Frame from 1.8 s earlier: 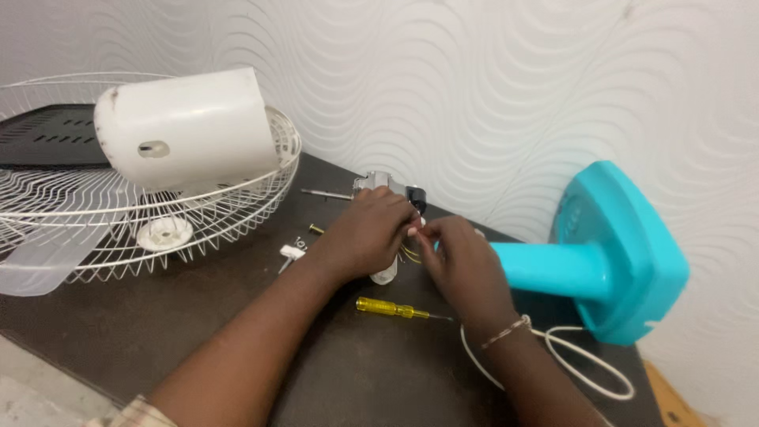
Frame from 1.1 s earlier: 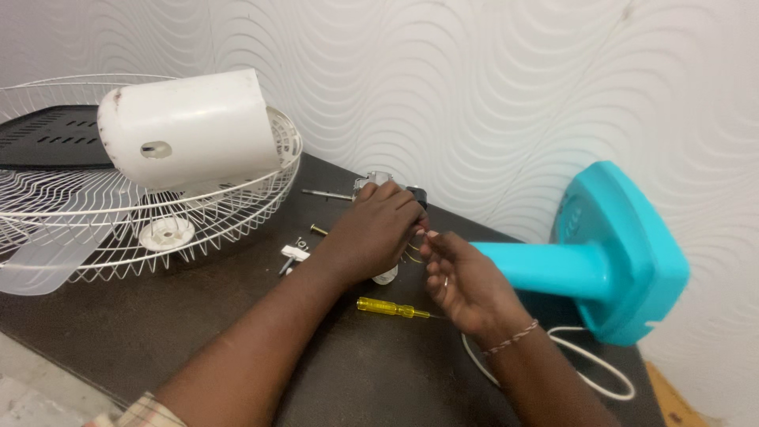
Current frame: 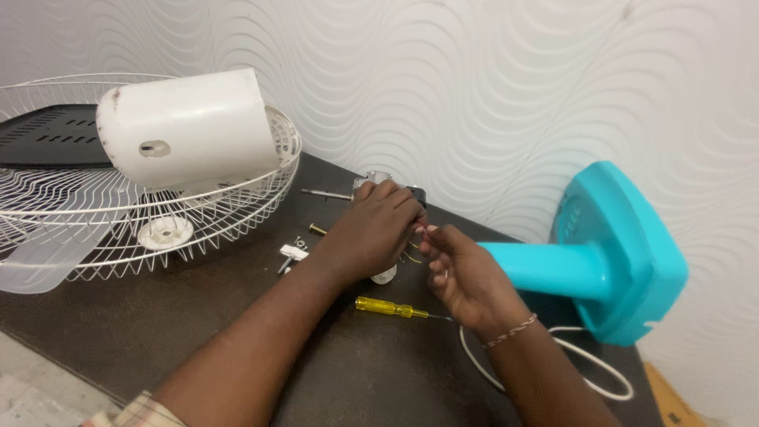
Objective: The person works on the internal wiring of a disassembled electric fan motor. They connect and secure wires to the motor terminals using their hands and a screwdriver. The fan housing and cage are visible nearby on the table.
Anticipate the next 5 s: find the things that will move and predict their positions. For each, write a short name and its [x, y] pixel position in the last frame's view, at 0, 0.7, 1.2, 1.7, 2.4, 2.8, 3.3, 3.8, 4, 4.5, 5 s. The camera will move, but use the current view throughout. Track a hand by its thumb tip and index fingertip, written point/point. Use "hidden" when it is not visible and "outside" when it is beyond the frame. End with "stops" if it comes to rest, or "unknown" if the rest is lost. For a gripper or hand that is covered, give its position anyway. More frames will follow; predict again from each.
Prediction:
left hand: [417, 230]/[417, 225] [417, 225]/[414, 221] [418, 230]/[415, 227] [420, 227]/[416, 219] [422, 225]/[417, 216] [419, 224]/[416, 220] [417, 224]/[417, 222] [419, 222]/[415, 222] [421, 223]/[417, 221] [398, 215]/[400, 208] [355, 191]/[357, 183]
right hand: [431, 229]/[424, 237] [421, 237]/[432, 228] [436, 232]/[425, 240] [425, 237]/[434, 231] [436, 227]/[422, 235] [429, 225]/[416, 236] [422, 243]/[435, 237] [424, 231]/[434, 225] [429, 226]/[438, 222] [444, 251]/[442, 242] [451, 259]/[455, 241]

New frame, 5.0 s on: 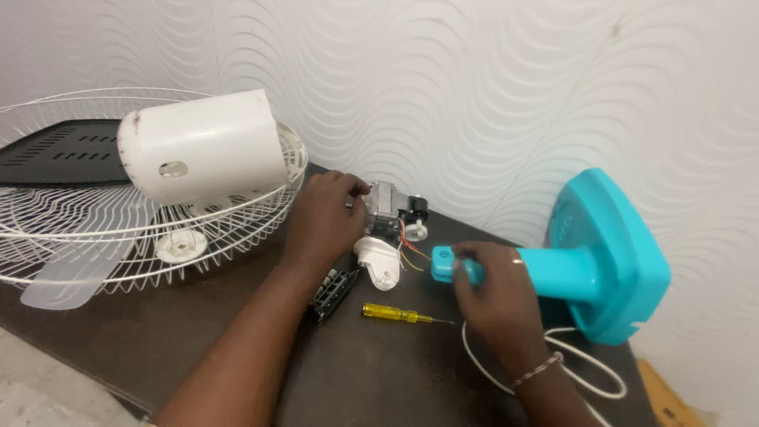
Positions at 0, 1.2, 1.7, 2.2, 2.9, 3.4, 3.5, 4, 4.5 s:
turquoise fan base with stand: [587, 267] [600, 268] [607, 277] [610, 279] [604, 283] [599, 277] [598, 275] [592, 272] [594, 268]
fan motor with white bracket and wires: [388, 213] [398, 206] [399, 203] [397, 205] [397, 205] [398, 205] [397, 203] [395, 201] [389, 188]
left hand: [362, 201]/[364, 193] [413, 243]/[381, 182] [425, 231]/[373, 191] [424, 229]/[370, 197] [434, 233]/[377, 197] [433, 231]/[371, 192] [433, 231]/[368, 187] [430, 226]/[367, 183] [424, 224]/[368, 183]
right hand: [454, 264]/[458, 246] [463, 275]/[472, 238] [467, 268]/[480, 229] [465, 262]/[478, 227] [458, 262]/[464, 226] [497, 275]/[516, 234] [497, 275]/[516, 233] [479, 278]/[508, 224] [333, 218]/[329, 212]

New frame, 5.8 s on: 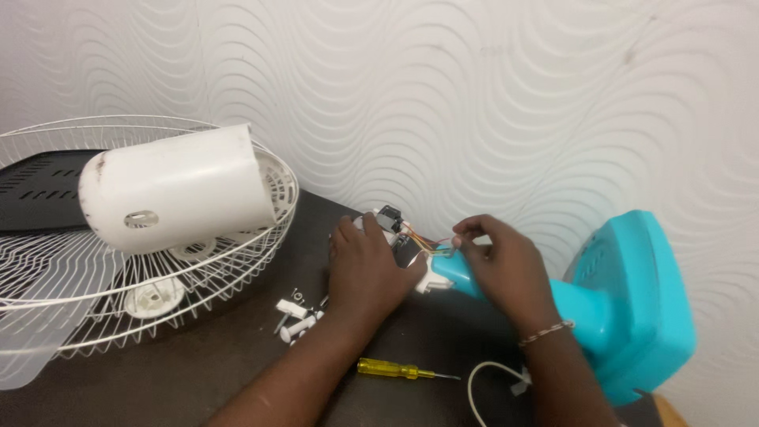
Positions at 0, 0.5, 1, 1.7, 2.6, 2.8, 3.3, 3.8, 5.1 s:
turquoise fan base with stand: [607, 308] [607, 308] [607, 308] [614, 306] [625, 296] [625, 295] [635, 299] [633, 293] [626, 290]
fan motor with white bracket and wires: [384, 234] [388, 232] [390, 239] [388, 246] [383, 256] [383, 253] stops
brass bolt: [454, 243] [449, 248] [450, 249] [451, 250] [466, 261] hidden hidden hidden hidden
left hand: [424, 261]/[365, 216] [423, 263]/[369, 216] [433, 271]/[378, 205] [444, 313]/[397, 228] [441, 316]/[422, 247] [444, 316]/[435, 243] [443, 306]/[427, 241] [440, 300]/[421, 239] [427, 270]/[413, 249]
right hand: [457, 242]/[461, 231] [454, 249]/[457, 237] [455, 245]/[457, 239] [460, 247]/[461, 237] [476, 249]/[481, 239] [479, 246]/[478, 234] [480, 265]/[465, 241] [473, 297]/[502, 241] [496, 305]/[496, 246]

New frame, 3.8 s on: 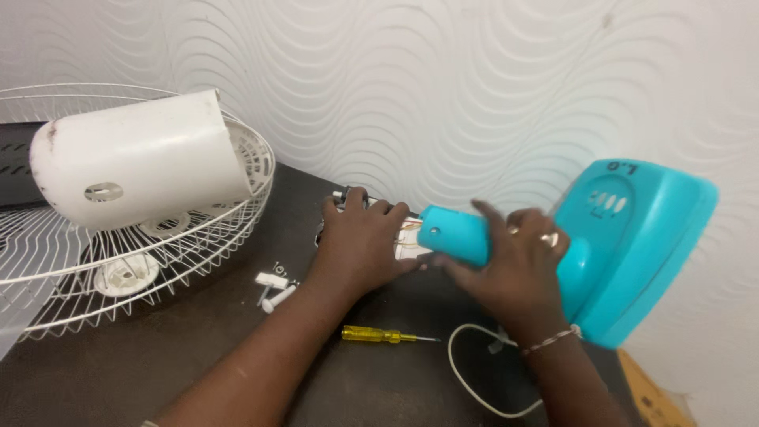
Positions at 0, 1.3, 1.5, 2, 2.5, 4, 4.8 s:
left hand: [420, 269]/[400, 210] [407, 240]/[393, 220] [406, 237]/[391, 218] [396, 205]/[389, 210] [382, 180]/[385, 195] [387, 267]/[406, 232] [404, 228]/[399, 221]
right hand: [452, 265]/[481, 209] [474, 272]/[475, 215] [473, 271]/[477, 216] [473, 267]/[484, 214] [474, 272]/[482, 217] [462, 276]/[462, 219] [407, 299]/[400, 291]

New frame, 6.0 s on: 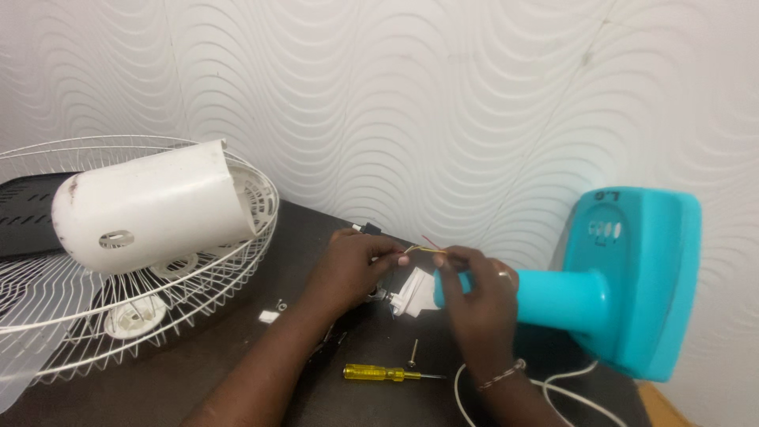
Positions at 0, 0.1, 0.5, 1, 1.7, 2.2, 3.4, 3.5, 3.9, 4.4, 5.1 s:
left hand: [406, 262]/[400, 254] [404, 256]/[400, 248] [403, 262]/[405, 247] [405, 258]/[404, 237] [405, 249]/[406, 235] [398, 237]/[399, 225] [390, 248]/[391, 243] [390, 248]/[388, 237] [393, 248]/[386, 244] [394, 251]/[387, 244] [390, 250]/[383, 262]
right hand: [439, 262]/[449, 255] [437, 262]/[448, 253] [430, 263]/[441, 256] [425, 267]/[437, 262] [428, 263]/[440, 255] [428, 266]/[439, 257] [397, 257]/[398, 241] [397, 256]/[400, 239] [398, 256]/[404, 239] [397, 258]/[405, 236] [397, 261]/[398, 250]

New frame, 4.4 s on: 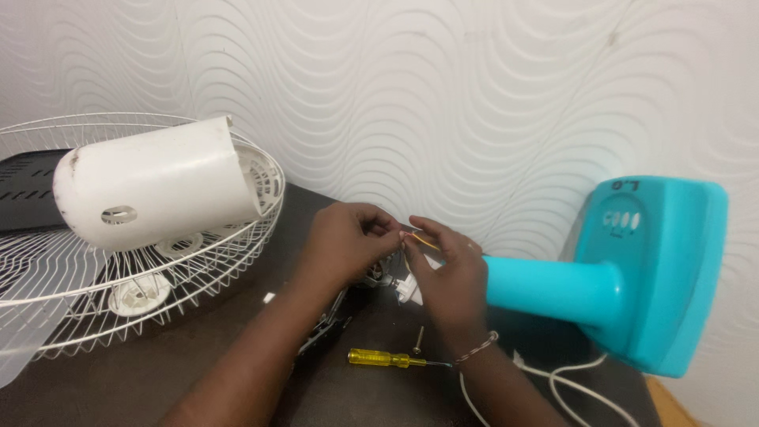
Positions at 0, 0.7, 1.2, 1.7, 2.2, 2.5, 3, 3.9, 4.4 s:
left hand: [401, 235]/[394, 229] [396, 234]/[389, 247] [394, 246]/[395, 234] [395, 234]/[392, 243] [402, 242]/[394, 238] [403, 245]/[393, 242] [399, 240]/[395, 240] [427, 245]/[413, 221] [404, 323]/[442, 219]
right hand: [403, 243]/[412, 221] [403, 246]/[405, 235] [399, 247]/[404, 235] [403, 246]/[408, 236] [406, 245]/[413, 237] [404, 245]/[411, 238] [401, 247]/[409, 238] [477, 273]/[475, 235] [457, 298]/[477, 232]

